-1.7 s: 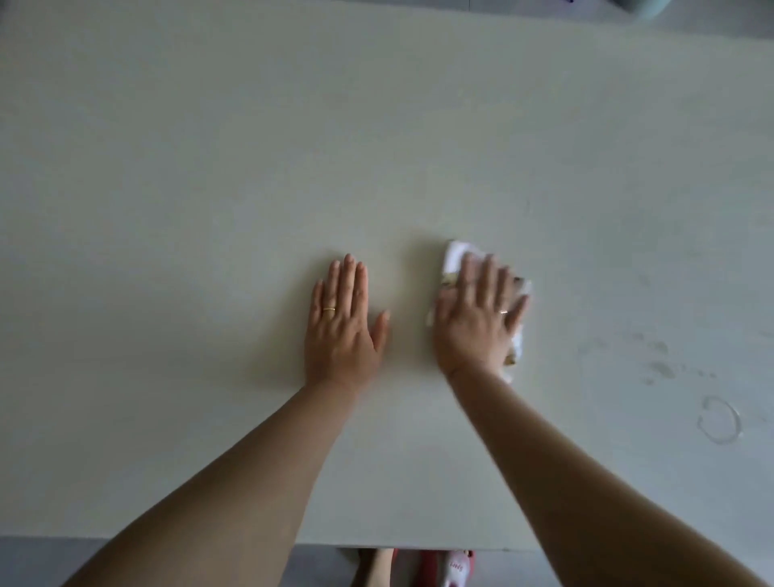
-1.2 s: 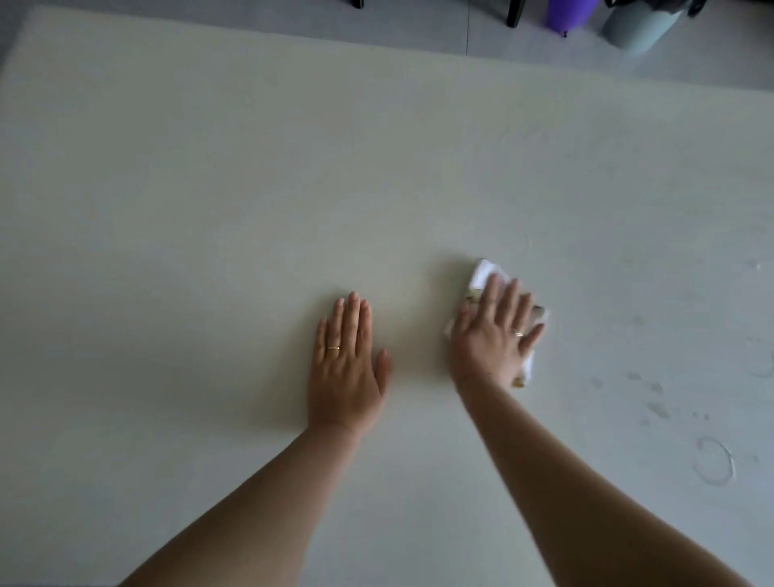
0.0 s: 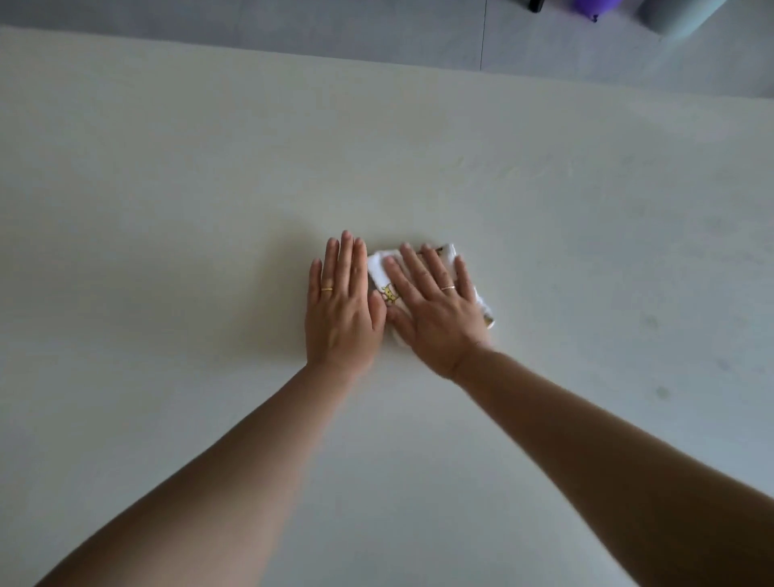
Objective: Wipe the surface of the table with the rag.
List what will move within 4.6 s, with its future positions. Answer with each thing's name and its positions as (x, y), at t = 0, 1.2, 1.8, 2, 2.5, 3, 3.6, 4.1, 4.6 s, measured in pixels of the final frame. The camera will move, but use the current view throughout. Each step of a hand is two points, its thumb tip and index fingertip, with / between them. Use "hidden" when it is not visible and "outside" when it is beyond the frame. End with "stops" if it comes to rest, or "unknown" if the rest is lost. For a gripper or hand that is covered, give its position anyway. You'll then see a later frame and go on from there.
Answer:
white patterned rag: (429, 293) (475, 197) (533, 150) (466, 149) (471, 114) (573, 117) (585, 173) (564, 226) (575, 287)
left hand: (370, 292)/(353, 248) (380, 290)/(357, 247) (415, 197)/(391, 157) (421, 196)/(392, 158) (417, 200)/(389, 159) (417, 199)/(387, 161) (465, 231)/(433, 194) (476, 250)/(445, 212) (468, 344)/(442, 297)
right hand: (391, 303)/(392, 259) (443, 203)/(447, 160) (503, 141)/(516, 108) (437, 139)/(454, 105) (439, 101)/(462, 72) (542, 105)/(558, 74) (552, 168)/(571, 132) (529, 228)/(546, 185) (541, 291)/(550, 250)

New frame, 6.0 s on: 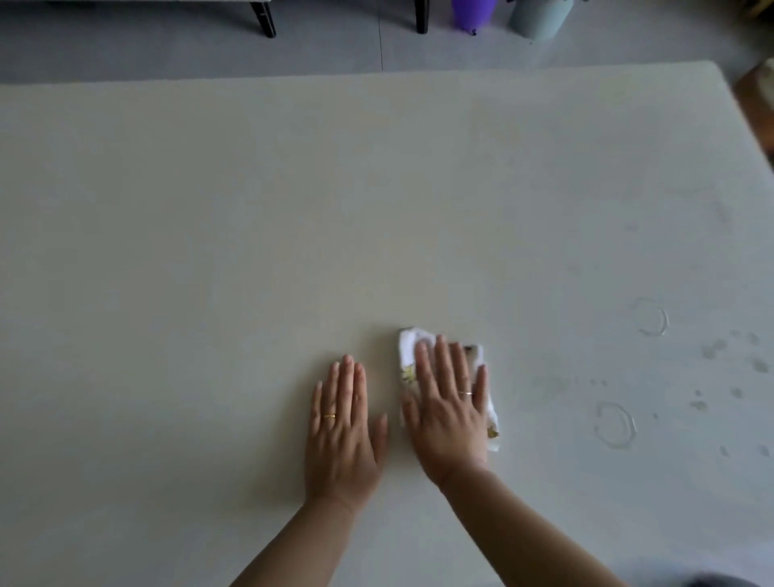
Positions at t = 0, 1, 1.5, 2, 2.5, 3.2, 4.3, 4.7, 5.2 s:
white patterned rag: (447, 387) (486, 519) (566, 530) (637, 527) (630, 505) (594, 506) (577, 450) (557, 404) (584, 355)
left hand: (379, 411)/(353, 370) (401, 479)/(372, 430) (462, 491)/(425, 441) (556, 480)/(513, 438) (592, 479)/(577, 463) (521, 452)/(489, 404) (500, 450)/(478, 404) (498, 379)/(468, 337) (488, 337)/(462, 298)
right hand: (409, 390)/(426, 344) (445, 526)/(459, 464) outside/(536, 492) (671, 510)/(615, 485) (673, 511)/(662, 499) (551, 523)/(550, 466) (541, 470)/(531, 416) (516, 405)/(526, 360) (553, 340)/(582, 309)

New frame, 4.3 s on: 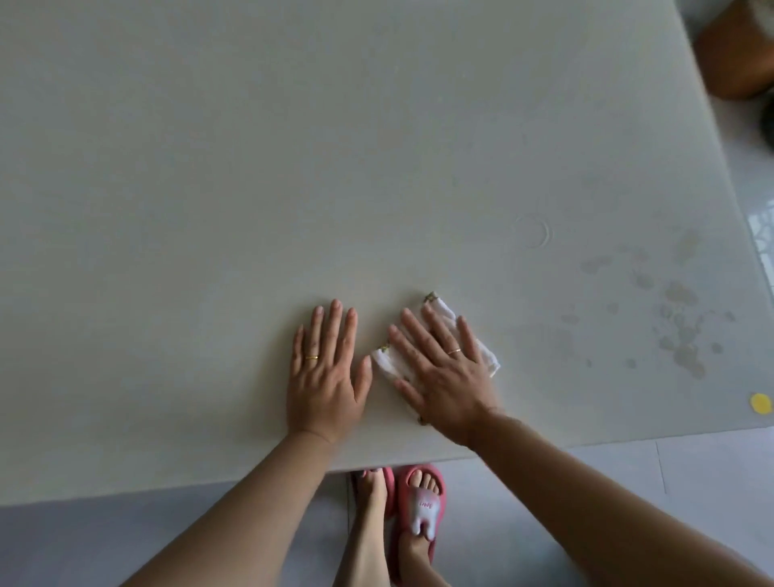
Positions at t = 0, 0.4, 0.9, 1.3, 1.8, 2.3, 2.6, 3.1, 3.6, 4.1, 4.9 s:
white patterned rag: (435, 357) (419, 312) (458, 267) (520, 222) (502, 187) (491, 140) (398, 142) (377, 120) (381, 82) (391, 54) (414, 0)
left hand: (360, 356)/(347, 314) (357, 285)/(337, 247) (361, 249)/(343, 212) (359, 247)/(343, 212) (355, 229)/(338, 191) (354, 159)/(334, 132) (349, 162)/(333, 137) (350, 163)/(332, 139) (356, 96)/(336, 76) (353, 82)/(334, 62) (351, 93)/(333, 67)
right hand: (395, 373)/(398, 326) (376, 312)/(396, 271) (428, 252)/(463, 223) (493, 203)/(524, 180) (476, 172)/(505, 145) (464, 130)/(489, 101) (365, 148)/(372, 114) (342, 121)/(356, 83) (347, 78)/(363, 47) (358, 44)/(378, 16) outside

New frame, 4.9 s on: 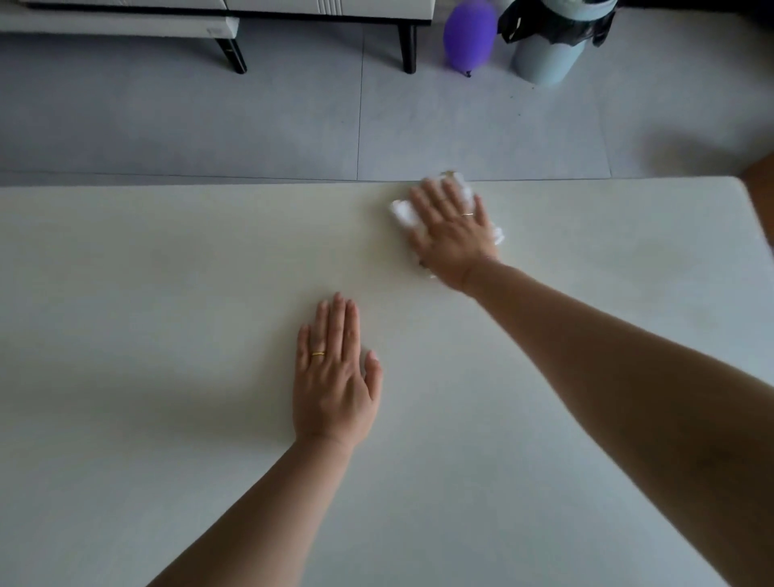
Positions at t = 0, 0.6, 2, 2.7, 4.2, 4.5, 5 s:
white patterned rag: (447, 224) (509, 226) (637, 401) (622, 513) outside outside outside
left hand: (366, 353)/(344, 308) (366, 352)/(344, 309) (481, 405)/(446, 353) (543, 541)/(510, 476) outside outside outside
right hand: (410, 223)/(415, 186) (475, 225)/(481, 188) (592, 384)/(625, 350) (575, 515)/(593, 455) outside outside outside

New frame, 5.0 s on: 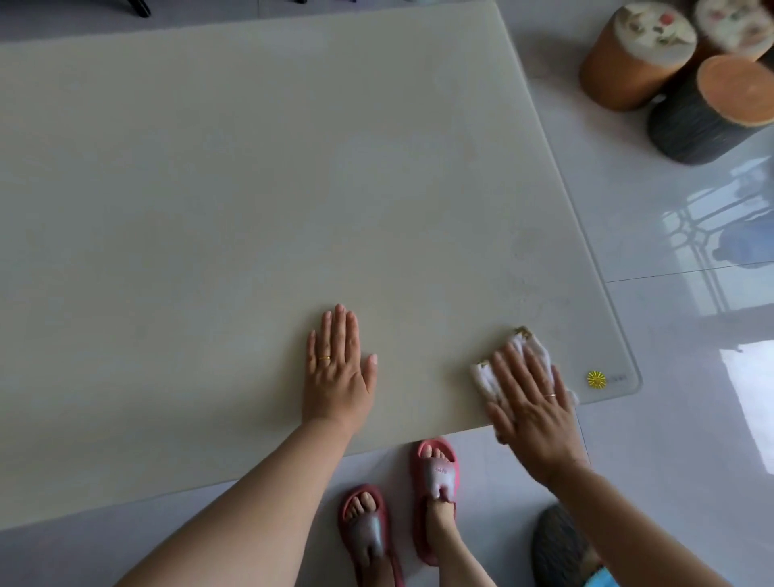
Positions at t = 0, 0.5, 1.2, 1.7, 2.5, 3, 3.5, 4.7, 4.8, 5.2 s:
white patterned rag: (524, 382) (523, 377) (563, 291) (547, 250) (464, 192) (459, 149) (439, 120) (405, 56) (429, 47) (393, 35)
left hand: (369, 355)/(346, 323) (371, 351)/(345, 315) (437, 292)/(408, 262) (435, 291)/(408, 260) (413, 179)/(387, 155) (401, 176)/(375, 153) (400, 180)/(377, 153) (393, 92)/(370, 70) (393, 92)/(369, 69) (392, 100)/(369, 73)
right hand: (490, 395)/(500, 357) (497, 398)/(497, 357) (533, 299)/(543, 265) (520, 265)/(522, 230) (435, 198)/(444, 168) (431, 151)/(451, 122) (414, 124)/(429, 91) (383, 64)/(381, 36) (410, 52)/(408, 25) (370, 36)/(373, 12)

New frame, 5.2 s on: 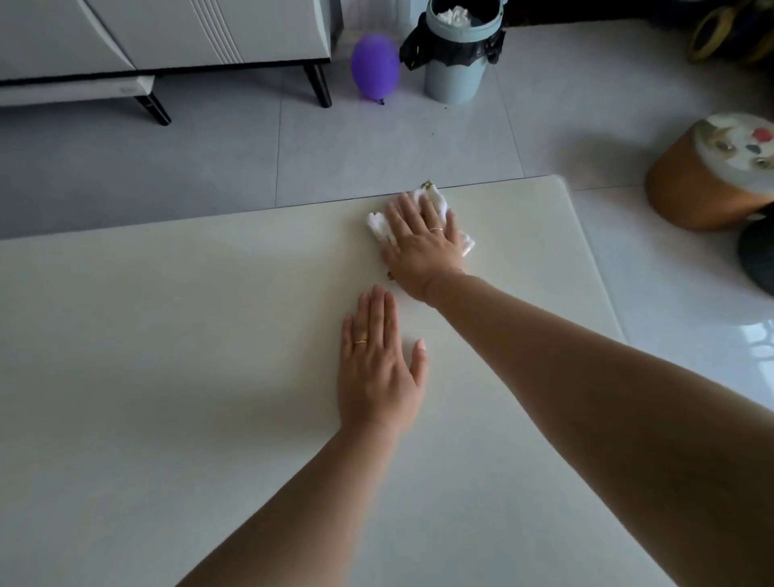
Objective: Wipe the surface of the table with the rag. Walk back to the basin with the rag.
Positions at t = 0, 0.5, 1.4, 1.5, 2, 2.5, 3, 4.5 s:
white patterned rag: (420, 231) (529, 227) (641, 440) (663, 465) outside outside outside hidden
left hand: (415, 341)/(384, 295) (416, 342)/(383, 295) (520, 548)/(470, 483) (527, 573)/(472, 504) outside outside outside unknown
right hand: (389, 237)/(394, 200) (495, 231)/(505, 195) (605, 452)/(612, 394) (620, 471)/(639, 415) outside/(667, 586) outside outside unknown

